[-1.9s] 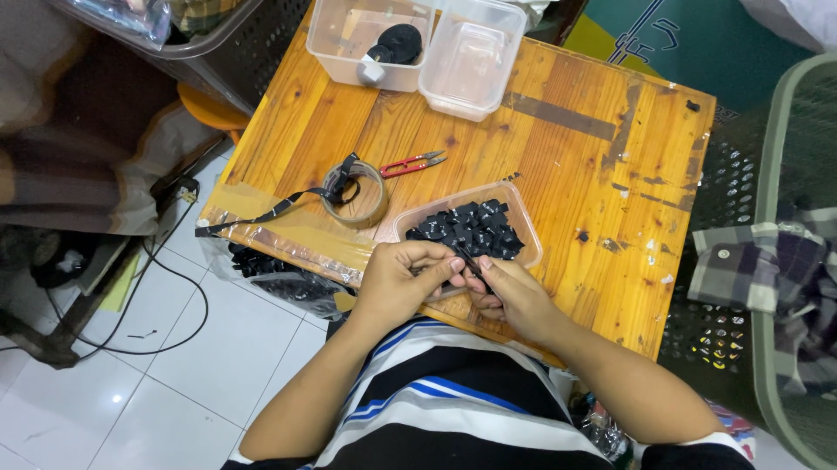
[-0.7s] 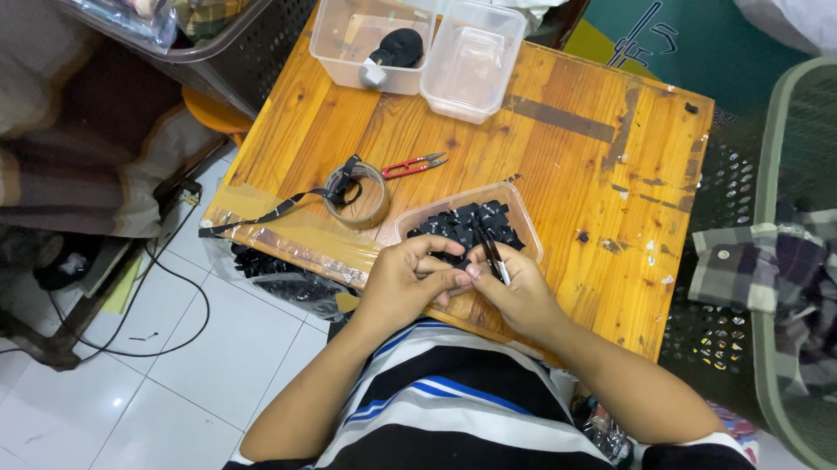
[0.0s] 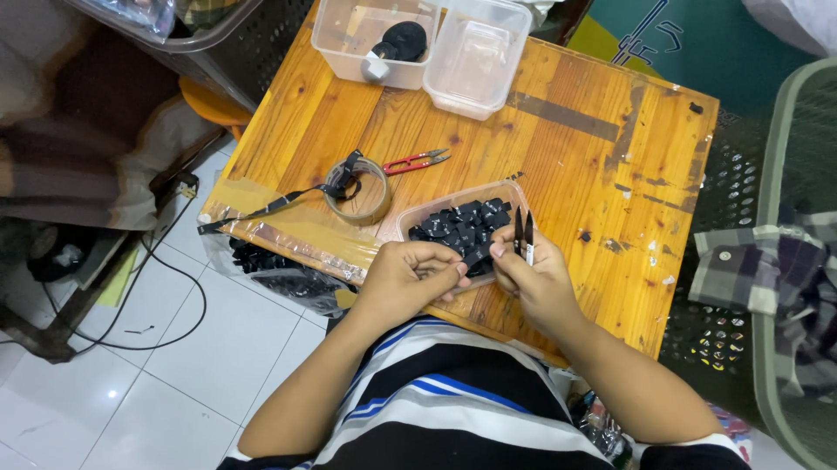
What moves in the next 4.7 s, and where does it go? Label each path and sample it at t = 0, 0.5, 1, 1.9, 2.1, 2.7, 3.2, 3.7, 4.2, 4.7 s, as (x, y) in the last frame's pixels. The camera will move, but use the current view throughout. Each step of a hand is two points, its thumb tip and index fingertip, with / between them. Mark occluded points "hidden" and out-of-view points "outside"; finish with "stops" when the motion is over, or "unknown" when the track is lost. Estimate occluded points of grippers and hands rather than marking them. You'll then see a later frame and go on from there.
black and white thread snips: (524, 240) (499, 266) (481, 270) (488, 262) (501, 254) (512, 248) (530, 244) (481, 269) (477, 263) (476, 263)
left hand: (465, 274)/(469, 267) (448, 252)/(453, 245) (464, 259)/(469, 253) (463, 261)/(470, 258) (468, 269)/(472, 265) (464, 276)/(470, 269) (464, 272)/(469, 268) (453, 247)/(458, 242) (463, 255)/(468, 251) (460, 255)/(467, 249)
right hand: (494, 247)/(492, 246) (501, 247)/(470, 271) (488, 254)/(472, 290) (495, 247)/(477, 283) (481, 253)/(472, 255) (488, 252)/(484, 252) (504, 248)/(495, 253) (488, 256)/(469, 288) (487, 252)/(476, 287) (484, 254)/(479, 289)

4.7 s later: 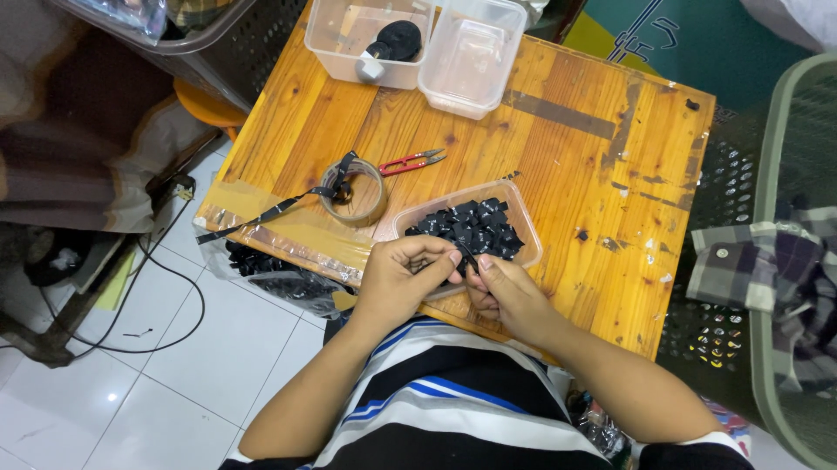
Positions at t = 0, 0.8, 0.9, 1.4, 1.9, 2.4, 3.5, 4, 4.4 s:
black and white thread snips: (473, 264) (497, 255) (500, 256) (520, 249) (651, 206) (671, 171) (574, 186) (550, 228) (549, 209)
long black label ribbon: (275, 211) (274, 211) (273, 212) (274, 211) (465, 262) (372, 242) (407, 261) (495, 241) (446, 253)
left hand: (458, 256)/(465, 250) (463, 268)/(470, 262) (467, 273)/(474, 267) (476, 282)/(478, 269) (447, 284)/(450, 273) (188, 314)/(184, 314) (148, 216)/(135, 210) (479, 249)/(481, 235) (467, 251)/(473, 250)
right hand: (481, 255)/(477, 290) (504, 246)/(479, 267) (483, 259)/(473, 260) (497, 252)/(490, 251) (626, 198)/(614, 190) (655, 161)/(643, 186) (543, 179)/(547, 177) (510, 225)/(511, 222) (514, 210)/(528, 197)

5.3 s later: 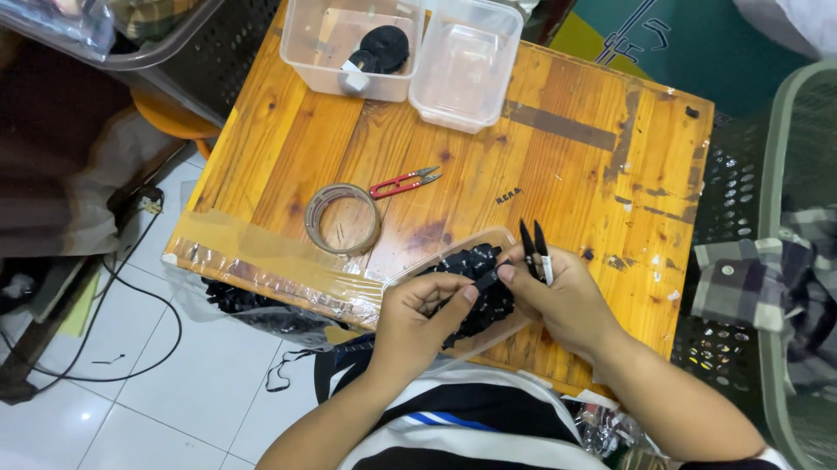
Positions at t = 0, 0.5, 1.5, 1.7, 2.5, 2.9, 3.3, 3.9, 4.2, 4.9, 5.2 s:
black and white thread snips: (538, 256) (530, 305) (506, 310) (504, 308) (504, 309) (535, 291) (552, 289) (546, 296) (508, 311) (502, 311) (497, 310)
long black label ribbon: (484, 281) (480, 274) (491, 299) (493, 299) (494, 302) (496, 309) (505, 307) (488, 298) (483, 291) (489, 301) (490, 302)
left hand: (474, 289)/(478, 282) (471, 279)/(475, 270) (489, 301)/(490, 296) (490, 302)/(491, 297) (490, 306)/(494, 298) (491, 309)/(496, 304) (495, 315)/(499, 308) (481, 302)/(487, 297) (471, 288)/(477, 285) (485, 299)/(488, 299) (487, 302)/(491, 302)
right hand: (503, 271)/(501, 265) (530, 281)/(508, 321) (520, 293)/(515, 344) (519, 295)/(519, 349) (514, 295)/(519, 342) (524, 300)/(505, 299) (521, 297)/(516, 292) (554, 281)/(515, 295) (515, 300)/(496, 329) (515, 297)/(500, 342) (512, 298)/(501, 343)

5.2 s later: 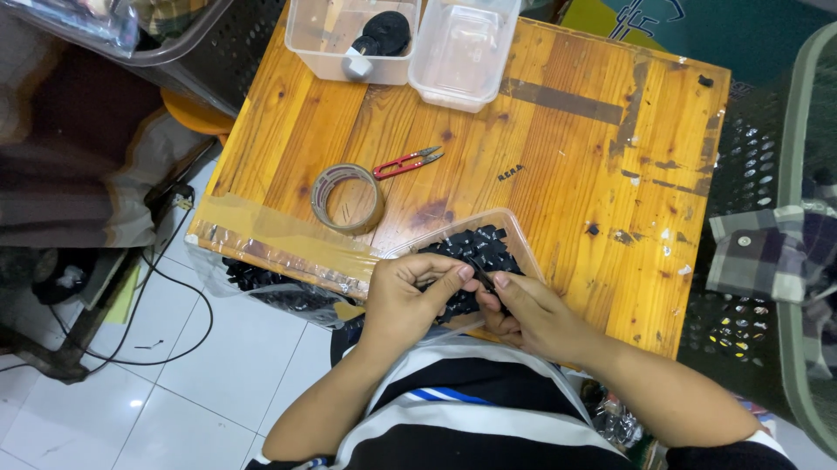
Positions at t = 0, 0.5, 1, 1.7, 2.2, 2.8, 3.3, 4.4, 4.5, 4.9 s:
black and white thread snips: (487, 281) (485, 283) (507, 284) (538, 249) (528, 266) (490, 281) (484, 279) stops
long black label ribbon: (475, 269) (476, 272) (472, 270) (493, 277) (473, 263) (475, 267) (472, 270) (470, 276) stops
left hand: (472, 268)/(476, 269) (473, 270)/(477, 270) (461, 269)/(470, 273) (480, 292)/(487, 285) (467, 272)/(475, 263) (467, 271)/(474, 265) (469, 272)/(476, 265) (464, 280)/(471, 278) stops
right hand: (500, 269)/(491, 312) (497, 272)/(494, 314) (519, 263)/(498, 303) (511, 258)/(505, 260) (541, 248)/(497, 270) (502, 267)/(489, 311) (498, 269)/(494, 316) stops

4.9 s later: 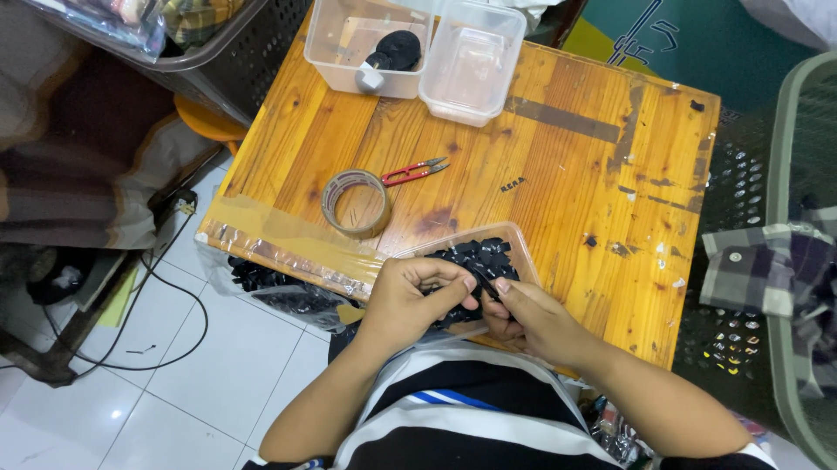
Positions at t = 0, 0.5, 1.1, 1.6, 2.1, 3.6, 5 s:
black and white thread snips: (488, 286) (516, 284) (550, 259) (532, 271) (496, 284) (534, 265) (489, 285)
long black label ribbon: (477, 278) (480, 277) (499, 279) (478, 267) (484, 272) (498, 281) (478, 273)
left hand: (473, 283)/(480, 279) (470, 280)/(478, 279) (486, 294)/(490, 290) (470, 273)/(474, 267) (482, 275)/(487, 273) (486, 289)/(492, 283) (472, 271)/(478, 273)
right hand: (498, 275)/(501, 318) (527, 277)/(498, 300) (516, 265)/(511, 259) (540, 257)/(502, 275) (508, 272)/(490, 314) (511, 271)/(506, 270) (503, 274)/(498, 319)

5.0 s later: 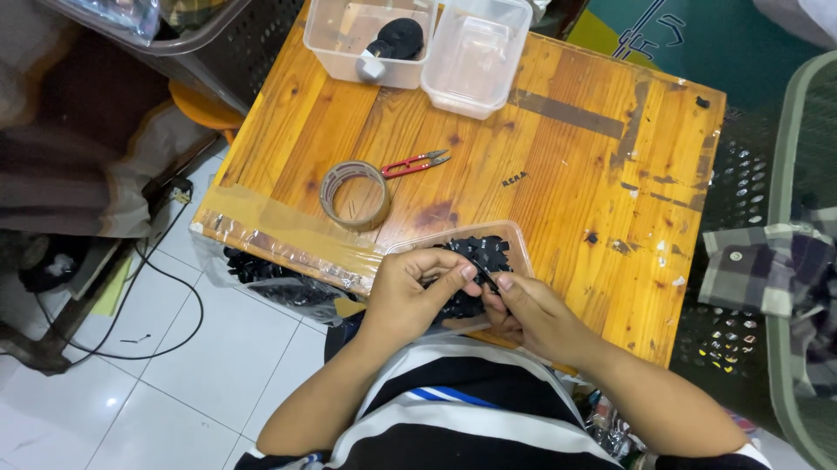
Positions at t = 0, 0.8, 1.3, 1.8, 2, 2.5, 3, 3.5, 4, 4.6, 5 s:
black and white thread snips: (489, 281) (488, 284) (523, 276) (538, 254) (515, 295) (495, 283) (489, 281) (522, 273) (550, 253) (540, 257) (498, 285)
long black label ribbon: (479, 269) (479, 275) (486, 280) (494, 271) (478, 262) (483, 269) (482, 273) (487, 282) (497, 271) (482, 262) (477, 255)
left hand: (472, 267)/(478, 269) (474, 273)/(481, 276) (486, 288)/(487, 268) (476, 280)/(481, 274) (466, 265)/(470, 259) (477, 272)/(483, 271) (480, 276)/(486, 277) (476, 281)/(482, 282) (479, 288)/(483, 287) (469, 269)/(475, 263) (473, 258)/(477, 252)
right hand: (504, 271)/(497, 315) (500, 272)/(498, 319) (486, 282)/(484, 276) (525, 262)/(509, 269) (516, 276)/(491, 295) (506, 274)/(490, 314) (503, 272)/(498, 317) (495, 283)/(491, 271) (519, 259)/(514, 259) (539, 255)/(510, 262) (508, 275)/(487, 310)

